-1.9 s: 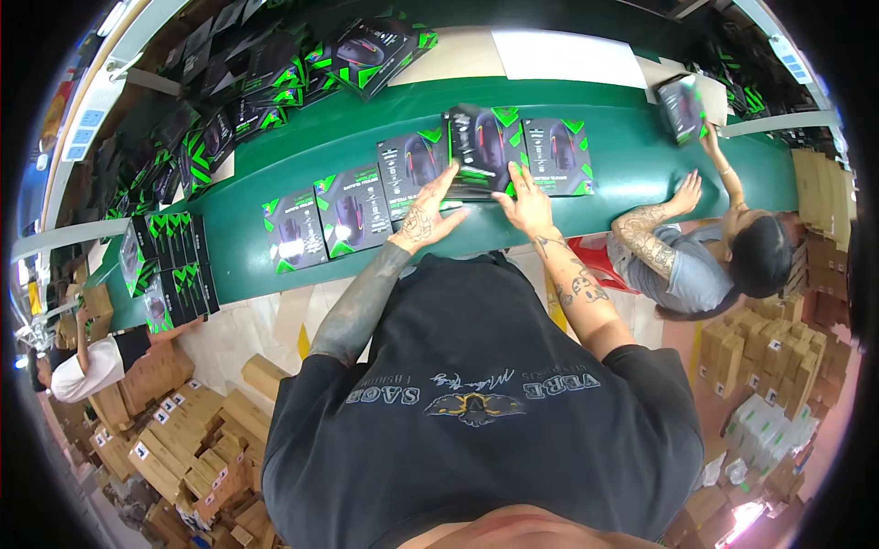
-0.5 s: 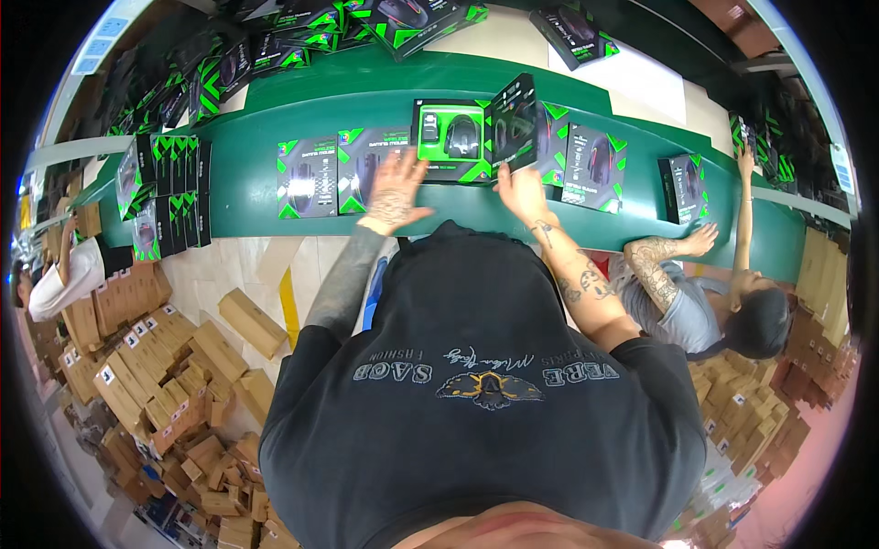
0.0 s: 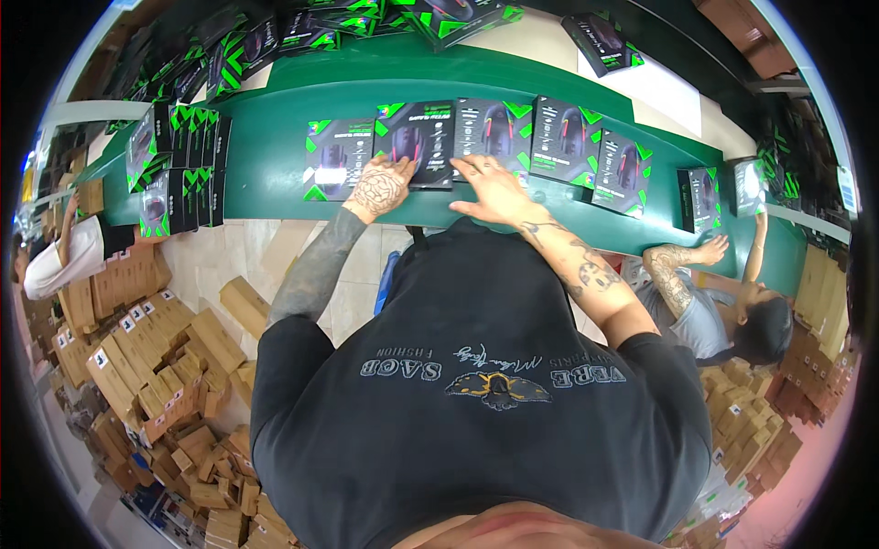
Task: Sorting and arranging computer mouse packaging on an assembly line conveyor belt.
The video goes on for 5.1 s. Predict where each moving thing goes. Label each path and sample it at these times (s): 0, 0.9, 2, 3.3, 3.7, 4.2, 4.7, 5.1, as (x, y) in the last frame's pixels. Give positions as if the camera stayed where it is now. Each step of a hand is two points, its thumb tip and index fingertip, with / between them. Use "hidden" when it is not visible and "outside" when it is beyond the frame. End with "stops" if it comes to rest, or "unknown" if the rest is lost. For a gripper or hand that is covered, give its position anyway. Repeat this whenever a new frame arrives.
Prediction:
black and green mouse box: (338, 158) (333, 154) (322, 154) (293, 154) (236, 23) hidden hidden hidden
black and green mouse box: (415, 141) (415, 160) (400, 159) (379, 163) (349, 10) hidden hidden hidden
black and green mouse box: (494, 137) (454, 132) (454, 132) (416, 137) outside hidden hidden hidden
black and green mouse box: (566, 141) (566, 141) (566, 141) (566, 141) (566, 141) (566, 141) (405, 96) (390, 96)
black and green mouse box: hidden hidden hidden hidden (748, 180) (748, 180) (703, 161) (691, 175)
left hand: (401, 189)/(413, 160) (361, 210)/(347, 168) (298, 192)/(284, 165) (289, 171)/(280, 153) (220, 35)/(222, 30) (375, 123)/(369, 107) (426, 178)/(419, 117) (398, 149)/(370, 106)
right hand: (458, 205)/(459, 156) (463, 219)/(476, 188) (522, 176)/(540, 156) (466, 184)/(493, 157) (484, 36)/(513, 16) (553, 189)/(571, 178) (666, 168)/(686, 175) (678, 183)/(703, 195)

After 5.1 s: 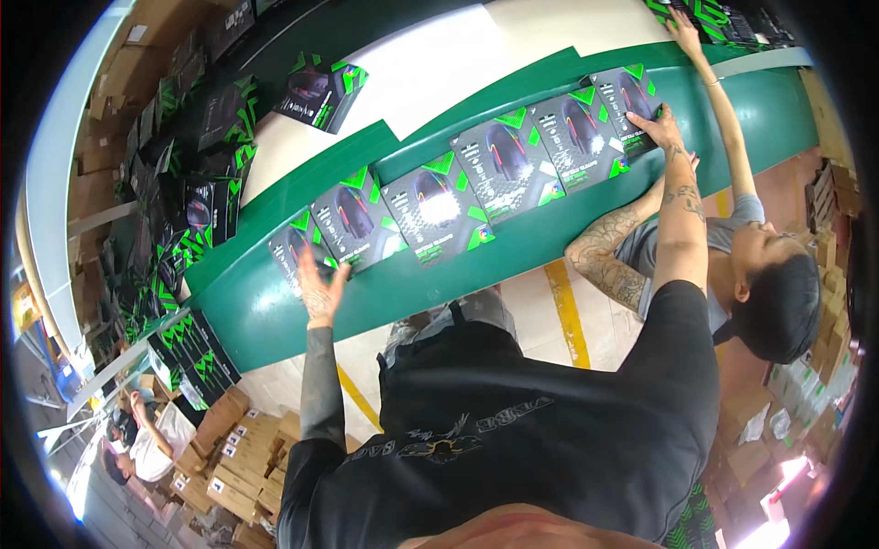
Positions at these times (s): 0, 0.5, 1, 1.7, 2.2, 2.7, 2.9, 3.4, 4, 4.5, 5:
black and green mouse box: (299, 254) (268, 302) (292, 289) (297, 286) (298, 273) (289, 290) (279, 299) (269, 301) stops
black and green mouse box: (357, 222) (294, 295) (307, 291) (304, 282) (307, 286) stops
black and green mouse box: (437, 210) (357, 280) (377, 272) (389, 262) (389, 262) (398, 266) (423, 246) (393, 250) (376, 252) (369, 261) (364, 255)
black and green mouse box: (505, 165) (421, 227) (463, 213) (463, 213) (463, 213) (463, 213) (463, 213) (463, 213) (463, 213) (444, 208) (432, 213)
black and green mouse box: (577, 140) (473, 212) (501, 210) stops
black and green mouse box: (629, 107) (560, 142) (560, 165) stops
left hand: (344, 268)/(302, 248) (315, 298)/(272, 288) (362, 290)/(325, 265) (331, 309)/(297, 286) (310, 307)/(286, 297) (348, 287)/(320, 268) (301, 292)/(283, 283) (420, 282)/(388, 246) (434, 306)/(422, 298) (424, 280)/(404, 256) (433, 271)/(404, 243)
right hand: (626, 116)/(663, 106) (568, 152)/(607, 123) (427, 257)/(427, 225) (371, 243)/(382, 224) (383, 260)/(383, 233) (415, 275)/(404, 246) (447, 248)/(455, 213) (415, 228)/(434, 209) (431, 230)/(438, 216) (448, 254)/(441, 213) (500, 176)/(508, 154)

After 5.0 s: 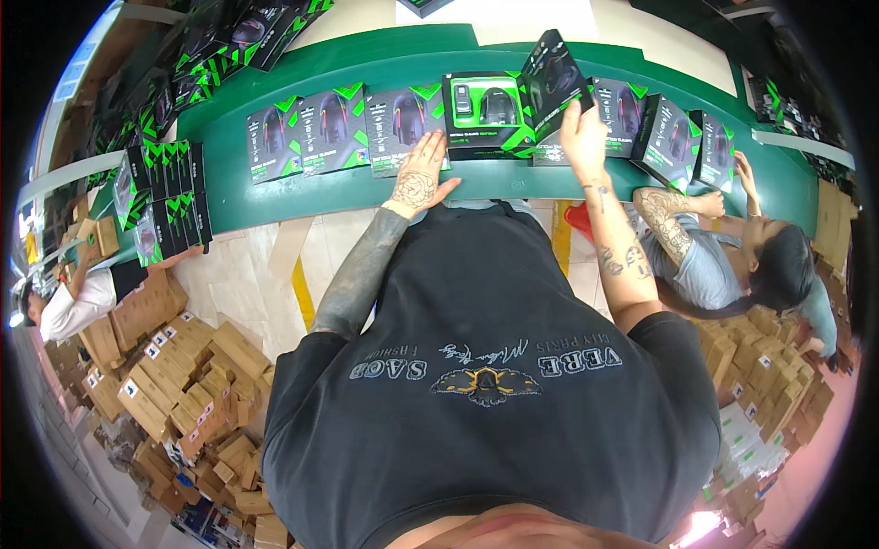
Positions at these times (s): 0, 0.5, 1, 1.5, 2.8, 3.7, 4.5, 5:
black and green mouse box: (275, 140) (275, 140) (275, 140) (275, 140) (349, 108) outside stops
black and green mouse box: (334, 129) (334, 129) (334, 129) (334, 129) (413, 84) (525, 2) stops
black and green mouse box: (408, 129) (408, 129) (408, 129) (408, 129) (483, 67) (587, 13) stops
black and green mouse box: (486, 115) (474, 117) (474, 117) (474, 117) (541, 42) (632, 15) stops
black and green mouse box: (558, 140) (558, 140) (562, 122) (554, 112) (596, 25) (671, 21) stops
black and green mouse box: (619, 117) (619, 117) (619, 117) (619, 117) (619, 117) (619, 117) (482, 65) (306, 139)
black and green mouse box: (669, 141) (669, 141) (669, 141) (669, 141) (669, 141) (669, 141) (565, 95) (324, 155)
black and green mouse box: hidden hidden hidden (719, 141) (719, 141) (719, 141) (622, 111) (407, 140)
black and green mouse box: hidden hidden hidden hidden hidden (730, 157) (658, 133) (499, 143)
left hand: (456, 176)/(441, 137) (430, 165)/(429, 141) (494, 167)/(497, 144) (314, 135)/(290, 123) (352, 139)/(327, 141) (601, 108)/(584, 56) (483, 116)/(427, 87) (311, 171)/(298, 158)
right hand: (569, 105)/(579, 94) (517, 182)/(521, 139) (606, 130)/(608, 118) (579, 134)/(593, 121) (588, 37)/(599, 26) (731, 153)/(739, 173) (680, 110)/(690, 135) (509, 124)/(555, 118)

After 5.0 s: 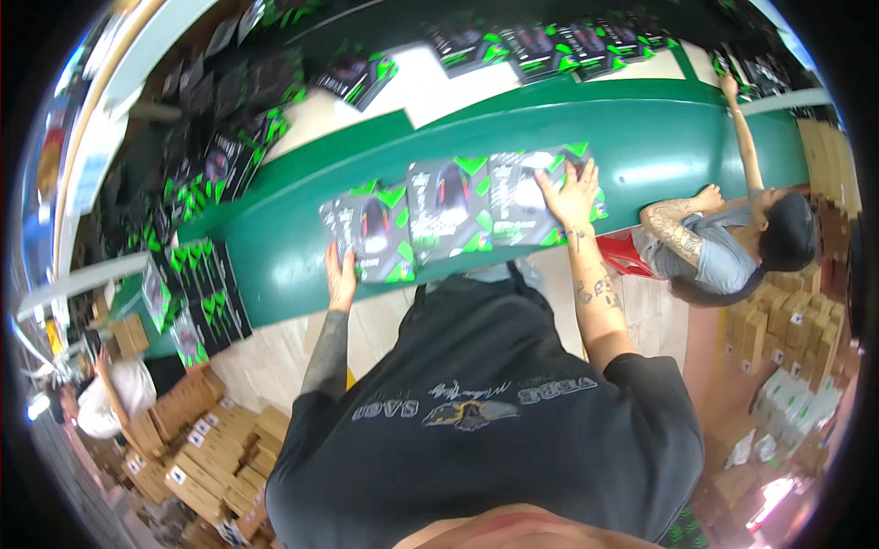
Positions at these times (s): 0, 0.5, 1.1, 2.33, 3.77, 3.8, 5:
black and green mouse box: (343, 220) (357, 257) stops
black and green mouse box: (378, 236) (382, 246) (367, 234) (367, 234) (378, 222) (375, 227) (355, 178)
black and green mouse box: (450, 209) (461, 201) (437, 197) (441, 195) (456, 201) (456, 201) (446, 150)
black and green mouse box: (533, 196) (533, 185) (511, 188) (518, 190) (530, 185) (526, 186) (537, 140)
left hand: (352, 252)/(333, 239) (443, 272)/(417, 222) (428, 244)/(425, 208) (466, 260)/(447, 211) (398, 268)/(378, 241) (405, 268)/(374, 239) (334, 191)/(315, 170)
right hand: (540, 176)/(577, 160) (532, 234)/(539, 173) (529, 226)/(537, 195) (561, 234)/(563, 206) (533, 209)/(539, 192) (533, 208)/(539, 193) (558, 149)/(569, 129)

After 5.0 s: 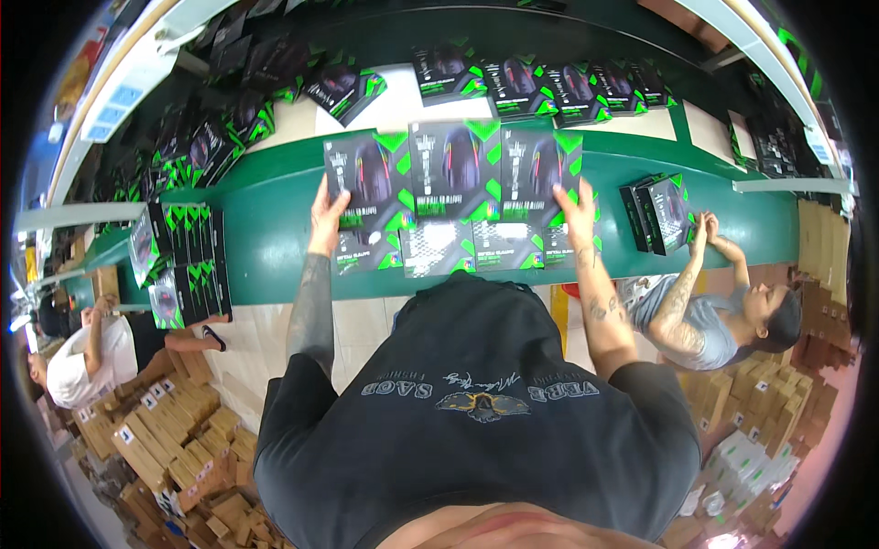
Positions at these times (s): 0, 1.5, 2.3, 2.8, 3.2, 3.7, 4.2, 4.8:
black and green mouse box: (368, 251) (368, 251) (368, 243) (349, 261) (367, 234) (344, 222) (341, 218) (339, 230)
black and green mouse box: (438, 248) (427, 229) (428, 241) (428, 241) (428, 241) (428, 241) (428, 241) (413, 224)
black and green mouse box: (508, 244) (501, 219) (493, 234) (493, 234) (493, 234) (493, 234) (493, 234) (482, 217)
black and green mouse box: (563, 240) (563, 240) (568, 240) (560, 244) (563, 234) (557, 223) (555, 213) (553, 213)
left hand: (346, 188)/(332, 165) (466, 246)/(445, 209) (370, 260)/(336, 251) (435, 240)/(419, 208) (392, 233)/(378, 207) (385, 244)/(365, 217) (386, 239)/(365, 213) (330, 226)/(308, 227)
right hand: (557, 186)/(570, 169) (558, 220)/(564, 228) (572, 253)/(596, 235) (579, 254)/(600, 235) (556, 272)/(583, 229) (542, 255)/(564, 219) (572, 236)/(580, 221) (584, 228)/(586, 203)

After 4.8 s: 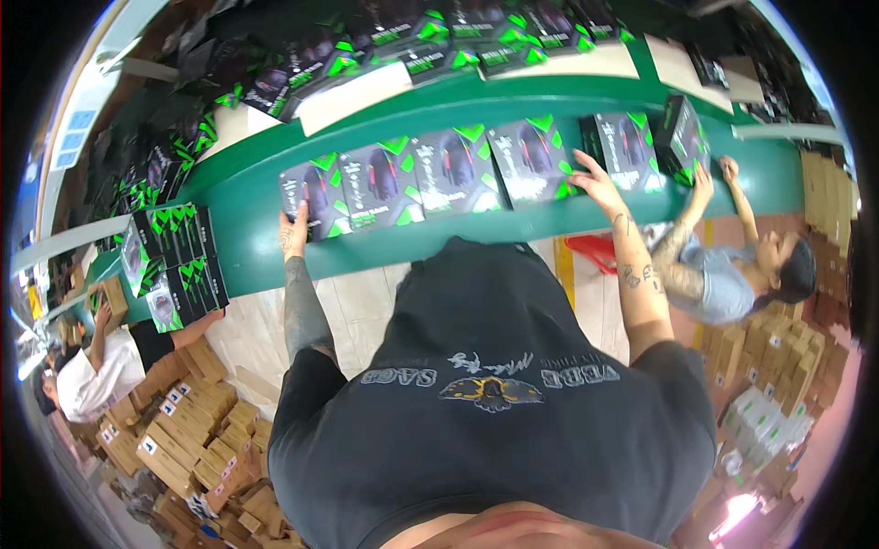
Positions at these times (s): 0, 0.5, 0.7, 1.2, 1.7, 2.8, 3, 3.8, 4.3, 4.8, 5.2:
black and green mouse box: (315, 200) (311, 192) (309, 127) (314, 82) (320, 60) hidden hidden hidden hidden hidden hidden
black and green mouse box: (382, 185) (377, 162) (365, 91) (383, 60) (390, 46) hidden hidden hidden hidden hidden hidden
black and green mouse box: (456, 172) (460, 144) (443, 71) (459, 45) (468, 41) hidden hidden hidden hidden hidden hidden
black and green mouse box: (530, 161) (540, 134) (536, 64) (538, 35) (549, 41) hidden hidden hidden hidden hidden hidden
black and green mouse box: (626, 151) (626, 151) (626, 151) (626, 151) (626, 151) (626, 151) (607, 130) (412, 163) (391, 181) (394, 167) (386, 183)
black and green mouse box: (683, 137) (683, 137) (683, 137) (683, 137) (683, 137) (628, 112) (632, 114) (477, 161) (471, 166) (474, 149) (488, 164)
left hand: (307, 197)/(286, 201) (299, 211)/(292, 201) (289, 152)/(271, 143) (292, 86)/(280, 83) (297, 51)/(285, 48) (514, 146)/(484, 122) (536, 148)/(499, 128) (397, 186)/(363, 157) (398, 217)/(376, 185) (449, 198)/(426, 177) (462, 184)/(437, 156)
right hand: (571, 178)/(573, 152) (573, 135)/(574, 132) (591, 77)/(587, 74) (564, 54)/(572, 54) (569, 57)/(586, 49) (658, 122)/(665, 114) (645, 123)/(635, 110) (494, 191)/(513, 154) (505, 202)/(513, 175) (550, 147)/(546, 173) (547, 195)/(547, 198)

